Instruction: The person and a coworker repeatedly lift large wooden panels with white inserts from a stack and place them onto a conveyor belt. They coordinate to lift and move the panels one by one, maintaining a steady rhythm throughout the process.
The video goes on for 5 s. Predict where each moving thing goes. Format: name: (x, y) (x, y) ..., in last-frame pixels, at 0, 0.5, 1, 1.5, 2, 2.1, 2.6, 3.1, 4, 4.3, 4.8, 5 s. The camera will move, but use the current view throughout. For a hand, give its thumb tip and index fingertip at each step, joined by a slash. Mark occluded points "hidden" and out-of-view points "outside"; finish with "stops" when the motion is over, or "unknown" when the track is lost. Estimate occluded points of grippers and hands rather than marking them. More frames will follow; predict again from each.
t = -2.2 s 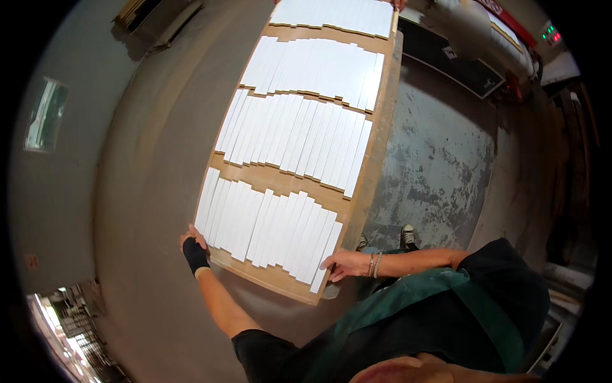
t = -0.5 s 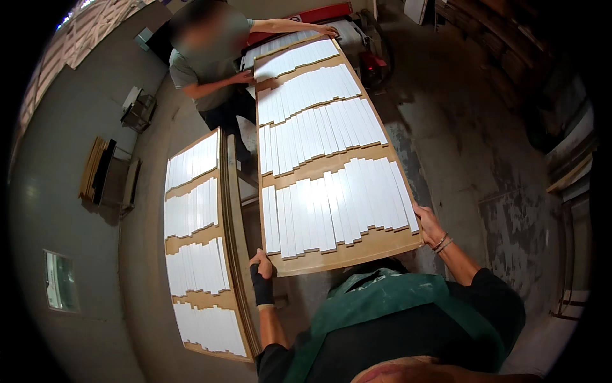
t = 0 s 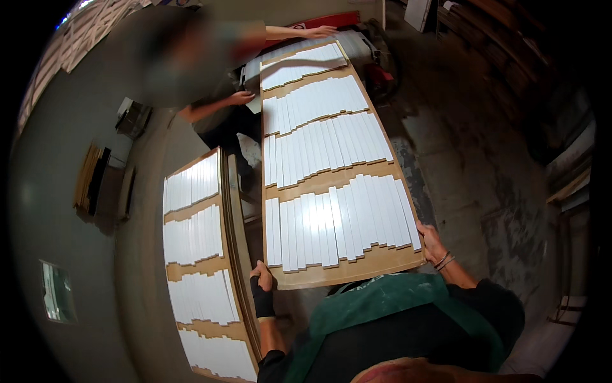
wooden panel with white strips: (325, 139) (325, 115) (327, 115) (326, 113) (322, 106) (321, 107) (325, 102) (325, 96) (322, 92) (322, 92) (316, 90) (326, 80)
left hand: (261, 260)/(267, 274) (262, 224)/(269, 237) (271, 219)/(277, 227) (262, 217)/(267, 227) (265, 203)/(269, 214) (264, 205)/(272, 216) (288, 247)/(301, 252) (300, 270)/(311, 275) (314, 287)/(323, 292) (317, 290)/(326, 295) (333, 302)/(342, 307) (338, 297)/(349, 303)
right hand: (418, 221)/(408, 228) (420, 182)/(412, 188) (423, 175)/(415, 181) (429, 183)/(407, 185) (384, 191)/(372, 195) (384, 190)/(374, 194) (387, 171)/(384, 177) (381, 153)/(370, 158) (368, 128)/(361, 131) (364, 120)/(356, 123) (355, 106)/(348, 110) (365, 93)/(358, 95)

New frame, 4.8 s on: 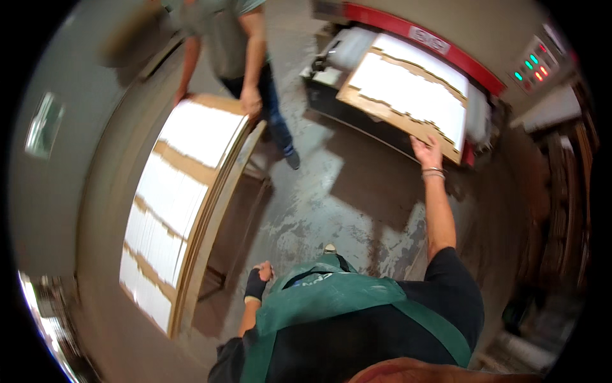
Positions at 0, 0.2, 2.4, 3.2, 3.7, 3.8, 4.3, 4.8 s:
wooden panel with white strips: (411, 91) (426, 92) hidden hidden hidden hidden hidden hidden
wooden panel with white strips: (172, 206) (172, 206) (235, 166) (238, 153) (271, 171) (270, 168) (279, 162) (276, 163)
left hand: (268, 263)/(271, 272) (275, 265)/(279, 276) (143, 231)/(150, 240) (171, 196)/(173, 206) (194, 195)/(193, 209) (193, 196)/(196, 209) (193, 191)/(198, 202) (191, 186)/(192, 200)
right hand: (429, 135)/(420, 132) (446, 133)/(439, 129) (238, 293)/(241, 293) (285, 265)/(276, 259) (336, 276)/(326, 271) (338, 278)/(330, 273) (339, 282)/(330, 277) (344, 276)/(335, 271)

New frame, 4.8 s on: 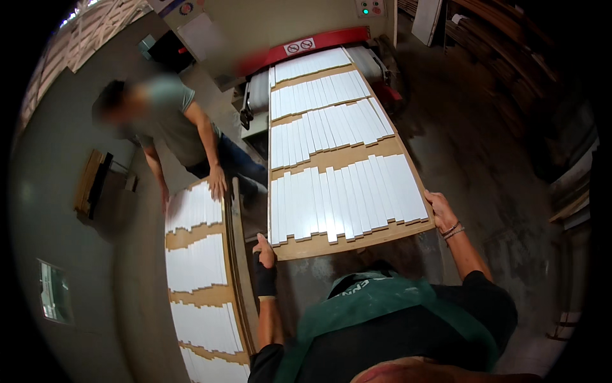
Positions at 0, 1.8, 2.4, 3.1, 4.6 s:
wooden panel with white strips: (332, 132) (325, 134) (321, 125) (328, 115) (359, 66)
left hand: (262, 234)/(269, 251) (284, 283)/(297, 287) (300, 309)/(310, 314) (316, 321)/(322, 327) (324, 376)/(329, 373)
right hand: (425, 190)/(417, 197) (377, 206)/(369, 211) (370, 183)/(361, 189) (371, 158)/(365, 166) (381, 233)/(380, 239)

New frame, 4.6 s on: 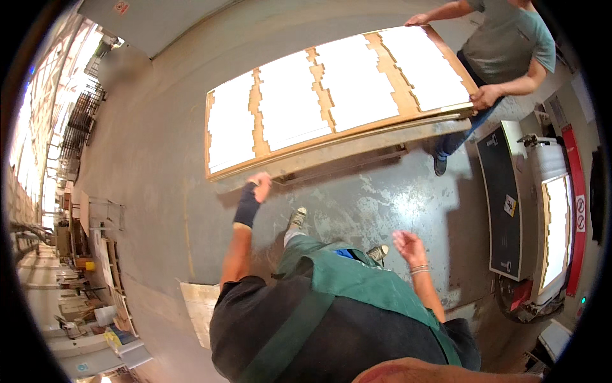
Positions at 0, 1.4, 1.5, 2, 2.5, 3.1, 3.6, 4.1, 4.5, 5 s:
wooden panel with white strips: (335, 91) (385, 119) (387, 115) (412, 118) (425, 127) (429, 133) (434, 139) (436, 137) (426, 126) (428, 124)
left hand: (264, 176)/(267, 180) (245, 91)/(242, 104) (250, 93)/(246, 103) (281, 82)/(269, 92) (307, 85)/(298, 92) (308, 93)/(299, 104) (322, 90)/(312, 101) (323, 92)/(315, 98) (317, 78)/(306, 85) (325, 76)/(318, 84)
right hand: (408, 233)/(402, 231) (291, 206)/(289, 212) (298, 208)/(296, 215) (332, 221)/(324, 211) (352, 238)/(347, 229) (352, 255)/(348, 245) (366, 261)/(362, 251) (369, 254)/(365, 242) (341, 252)/(347, 232) (325, 188)/(323, 180)

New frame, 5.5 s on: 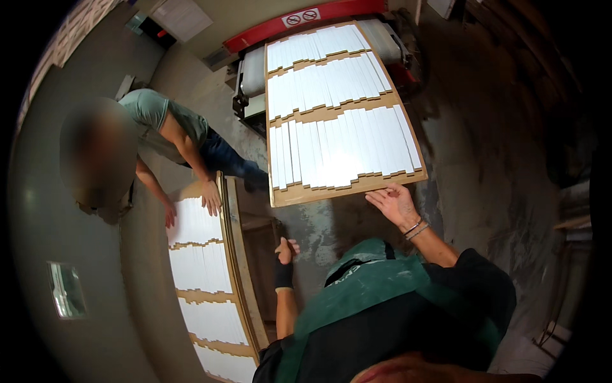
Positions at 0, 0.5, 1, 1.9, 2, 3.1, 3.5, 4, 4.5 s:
wooden panel with white strips: (333, 103) (337, 97) (332, 92) (330, 81) (334, 78) (370, 34) stops
wooden panel with white strips: (206, 285) (206, 285) (206, 285) (206, 285) (206, 285) (206, 285) (215, 330) (205, 345) (208, 317)
left hand: (282, 236)/(295, 241) (303, 272)/(314, 276) (316, 286)/(325, 290) (334, 302)/(341, 306) (340, 303)/(346, 308) (285, 354)/(291, 350) (210, 370)/(211, 371) (202, 370)/(204, 372) (203, 365)/(208, 365)
right hand: (390, 184)/(384, 187) (394, 164)/(382, 168) (388, 144)/(375, 148) (379, 103)/(367, 108) (382, 92)/(367, 95) (337, 213)/(335, 218) (261, 370)/(262, 371) (234, 380)/(235, 380) (249, 363)/(251, 365)

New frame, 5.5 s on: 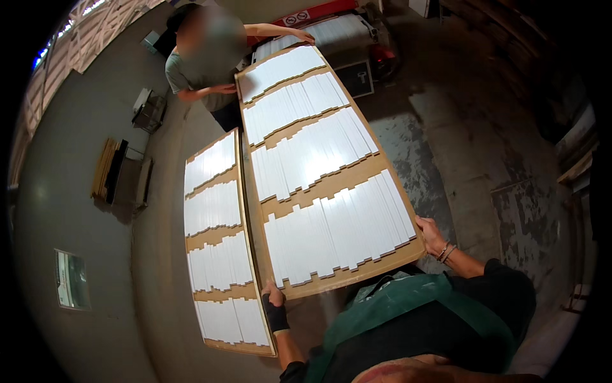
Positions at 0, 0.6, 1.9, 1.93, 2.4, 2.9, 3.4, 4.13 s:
wooden panel with white strips: (314, 150) (360, 77) (337, 27) (338, 25) (340, 22) (337, 22) (336, 16) (327, 17)
left hand: (268, 278)/(277, 286) (308, 162)/(316, 177) (299, 63)/(303, 70) (300, 61)/(304, 68) (306, 51)/(310, 57) (304, 55)/(312, 61) (324, 84)/(333, 93) (324, 90)/(330, 95)
right hand: (416, 216)/(407, 222) (446, 132)/(439, 137) (391, 33)/(386, 39) (392, 30)/(386, 37) (383, 34)/(376, 38) (365, 28)/(360, 32) (363, 25)/(361, 27) (350, 22)/(347, 27)

